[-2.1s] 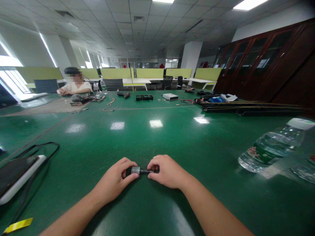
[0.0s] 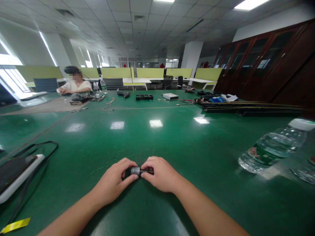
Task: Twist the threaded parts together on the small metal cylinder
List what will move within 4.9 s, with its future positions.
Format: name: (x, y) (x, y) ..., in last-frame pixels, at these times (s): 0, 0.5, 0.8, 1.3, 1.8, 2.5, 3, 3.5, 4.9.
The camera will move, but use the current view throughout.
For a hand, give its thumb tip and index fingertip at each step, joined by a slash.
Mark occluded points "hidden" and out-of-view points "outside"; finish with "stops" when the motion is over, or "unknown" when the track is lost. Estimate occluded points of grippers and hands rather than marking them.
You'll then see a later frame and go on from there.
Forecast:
small black threaded coil part: (147, 171) (147, 171) (149, 172) (152, 171) (165, 166) (148, 171) (148, 170) (147, 171) (158, 170)
right hand: (142, 175)/(140, 172) (143, 175)/(141, 173) (145, 176)/(143, 174) (149, 176)/(147, 174) (162, 171)/(159, 169) (149, 174)/(142, 161) (146, 175)/(142, 170) (142, 174)/(140, 172) (155, 174)/(152, 172)

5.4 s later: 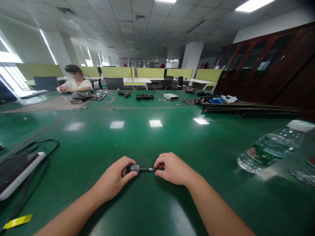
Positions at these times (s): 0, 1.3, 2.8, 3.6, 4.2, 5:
small black threaded coil part: (160, 168) (148, 170) (162, 167) (158, 169) (148, 170) (147, 171)
right hand: (157, 173)/(154, 171) (144, 175)/(141, 171) (159, 171)/(156, 169) (155, 173)/(153, 171) (148, 173)/(141, 165) (143, 175)/(141, 172)

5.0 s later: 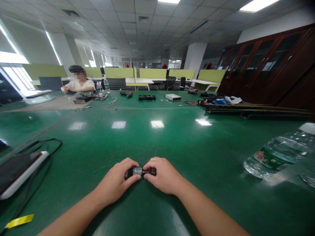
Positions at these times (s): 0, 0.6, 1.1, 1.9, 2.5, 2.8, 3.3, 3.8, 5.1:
small black threaded coil part: (150, 172) (149, 172) (151, 172) (162, 171) (158, 172) (148, 173) (150, 175) (149, 174) (159, 174)
right hand: (145, 176)/(143, 174) (145, 176)/(144, 174) (147, 177)/(146, 175) (160, 176)/(158, 175) (154, 177)/(151, 175) (149, 177)/(143, 171) (147, 178)/(144, 174) (144, 177)/(143, 176) (156, 180)/(154, 178)

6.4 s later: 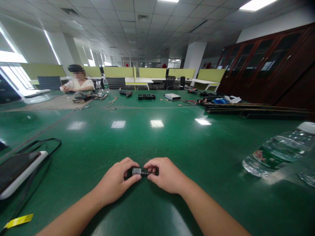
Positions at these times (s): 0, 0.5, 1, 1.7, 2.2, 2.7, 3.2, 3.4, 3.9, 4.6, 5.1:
small black threaded coil part: (150, 172) (150, 174) (149, 173) (152, 173) (161, 172) (160, 172) (150, 173) stops
right hand: (150, 177)/(143, 172) (148, 179)/(144, 173) (144, 177)/(143, 175) (149, 178)/(148, 176) (160, 178)/(158, 175) (158, 178)/(156, 176) (151, 178)/(145, 173) (149, 176)/(142, 171) (148, 178)/(143, 174) (145, 177)/(144, 175) (146, 177)/(145, 176)

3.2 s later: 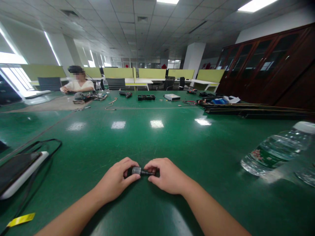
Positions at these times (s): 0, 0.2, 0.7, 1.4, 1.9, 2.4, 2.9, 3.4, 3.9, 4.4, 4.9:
small black threaded coil part: (151, 173) (149, 172) (149, 173) (149, 173) (150, 174) (151, 174) (152, 174) (157, 174) (161, 173) (150, 174) (150, 174)
right hand: (151, 177)/(146, 173) (149, 176)/(143, 171) (148, 177)/(143, 173) (145, 177)/(144, 175) (147, 177)/(145, 176) (148, 178)/(147, 176) (148, 180)/(148, 176) (154, 179)/(153, 178) (159, 178)/(159, 177) (153, 179)/(144, 170) (150, 180)/(144, 171)

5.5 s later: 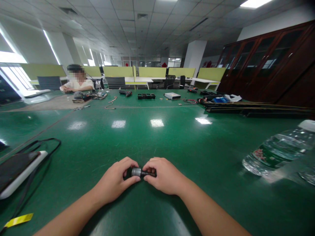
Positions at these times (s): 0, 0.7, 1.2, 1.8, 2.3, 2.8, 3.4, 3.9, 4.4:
small black threaded coil part: (149, 174) (148, 173) (150, 173) (161, 173) (160, 172) (150, 174) stops
right hand: (146, 178)/(143, 174) (144, 177)/(143, 175) (146, 177)/(145, 175) (159, 178)/(158, 176) (159, 177)/(156, 176) (151, 178)/(146, 174) (148, 178)/(142, 172) (144, 178)/(142, 176) (144, 178)/(143, 176)

